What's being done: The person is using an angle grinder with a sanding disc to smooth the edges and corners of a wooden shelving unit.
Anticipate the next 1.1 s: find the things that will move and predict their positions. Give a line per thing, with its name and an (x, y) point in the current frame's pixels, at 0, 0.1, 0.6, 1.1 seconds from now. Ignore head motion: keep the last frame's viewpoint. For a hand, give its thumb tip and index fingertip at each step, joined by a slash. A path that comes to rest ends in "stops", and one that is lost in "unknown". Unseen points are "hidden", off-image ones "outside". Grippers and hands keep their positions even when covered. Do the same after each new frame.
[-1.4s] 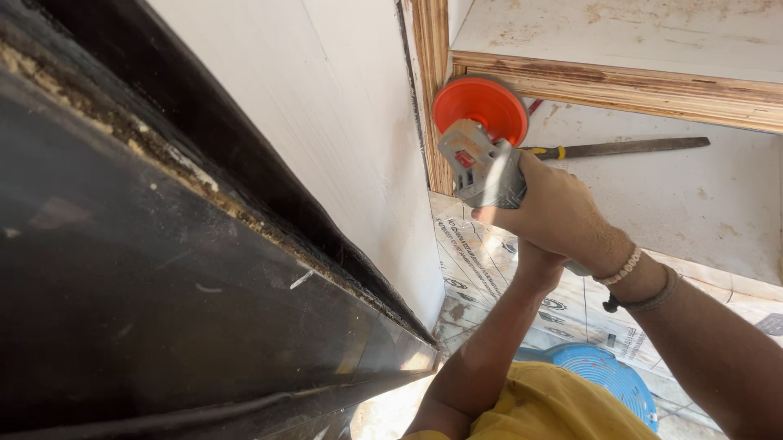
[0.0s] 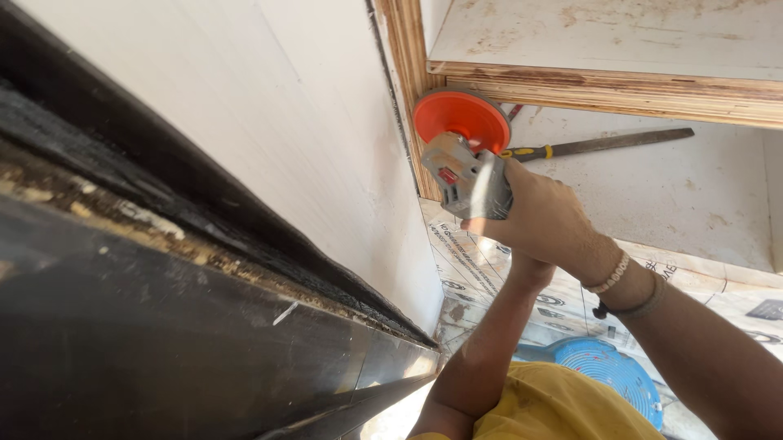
gray angle grinder with orange sanding disc: (465, 163) (468, 159) (574, 176) (729, 210)
left hand: (574, 238)/(554, 195) (572, 236)/(553, 192) (668, 289)/(638, 226) (750, 329)/(739, 294)
right hand: (468, 229)/(506, 189) (469, 226)/(510, 182) (566, 252)/(594, 181) (692, 289)/(712, 237)

